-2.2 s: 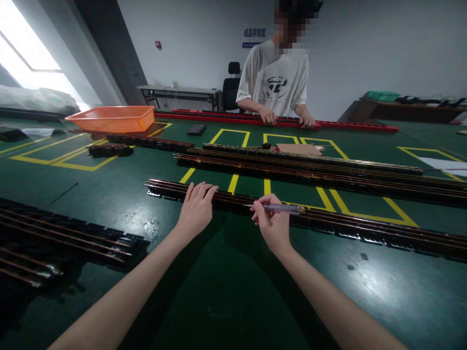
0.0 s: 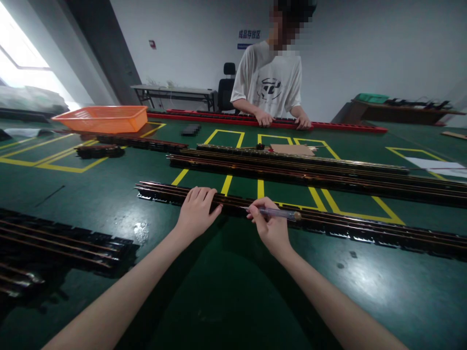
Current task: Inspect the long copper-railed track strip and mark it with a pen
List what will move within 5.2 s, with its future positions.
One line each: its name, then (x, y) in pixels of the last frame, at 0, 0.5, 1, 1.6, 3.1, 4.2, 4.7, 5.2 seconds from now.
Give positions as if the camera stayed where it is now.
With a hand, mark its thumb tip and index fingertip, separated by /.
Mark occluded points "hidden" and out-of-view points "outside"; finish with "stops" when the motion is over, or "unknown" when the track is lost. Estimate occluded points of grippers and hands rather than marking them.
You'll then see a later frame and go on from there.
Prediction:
long black track strip with copper rails: (306, 219) (306, 219) (306, 218) (302, 218) (299, 218) stops
left hand: (220, 203)/(216, 193) (220, 203)/(216, 193) (219, 203)/(216, 193) (211, 201)/(218, 192) (206, 201)/(218, 192) (221, 205)/(217, 193) stops

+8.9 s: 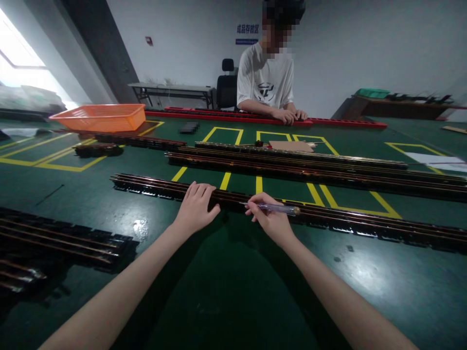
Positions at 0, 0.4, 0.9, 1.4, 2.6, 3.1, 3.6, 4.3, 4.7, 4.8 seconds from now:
left hand: (216, 203)/(215, 190) (226, 202)/(217, 192) (224, 200)/(216, 189) (223, 200)/(217, 190) (223, 199)/(216, 189) (219, 198)/(218, 189) (215, 197)/(219, 189) (210, 197)/(219, 188) (211, 199)/(221, 189) (214, 200)/(221, 189)

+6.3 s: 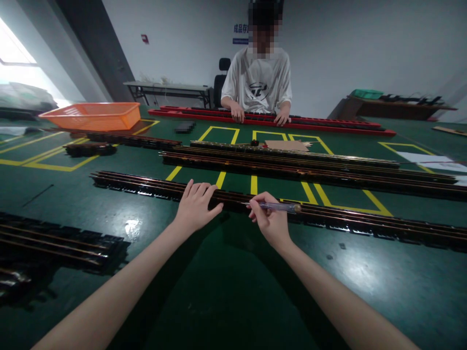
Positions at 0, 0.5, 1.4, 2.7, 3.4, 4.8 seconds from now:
left hand: (221, 202)/(216, 189) (218, 199)/(214, 190) (208, 197)/(215, 188) (219, 202)/(219, 191) (224, 202)/(219, 189) (223, 202)/(218, 190)

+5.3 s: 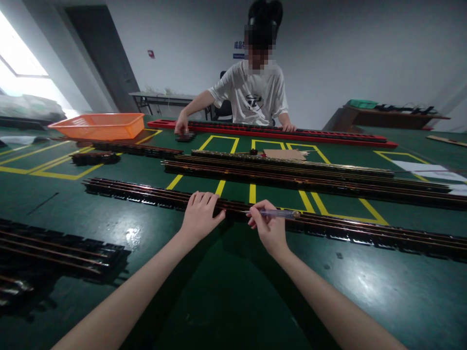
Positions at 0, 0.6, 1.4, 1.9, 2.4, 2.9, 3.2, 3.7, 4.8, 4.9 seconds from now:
long black track strip with copper rails: (274, 216) (272, 215) (271, 214) (271, 213) (272, 214) (271, 213) (268, 213) (266, 213) stops
translucent purple pen: (272, 213) (276, 212) (272, 207) (277, 209) (283, 212) (289, 216) (292, 215) stops
left hand: (223, 207)/(219, 199) (223, 208)/(220, 199) (221, 206)/(220, 198) (221, 206)/(220, 198) (229, 209)/(233, 197) (241, 211)/(234, 199) stops
right hand: (249, 208)/(250, 213) (251, 206)/(253, 212) (250, 203)/(251, 208) (254, 205)/(255, 209) (260, 208)/(260, 211) (264, 209)/(264, 213) (267, 209)/(267, 213) stops

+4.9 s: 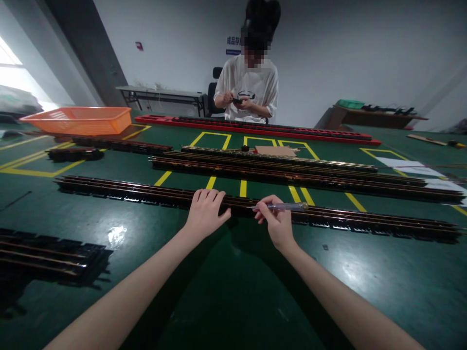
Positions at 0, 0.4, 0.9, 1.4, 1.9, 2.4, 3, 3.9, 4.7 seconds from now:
long black track strip with copper rails: (254, 208) (254, 208) (254, 208) (253, 207) (248, 207) (248, 207) (246, 206) stops
left hand: (229, 207)/(224, 195) (230, 207)/(224, 195) (230, 206)/(225, 196) (225, 204)/(226, 194) (220, 202)/(226, 194) (220, 203)/(226, 194) (216, 202)/(224, 194) (220, 204)/(226, 194) (230, 205)/(226, 195)

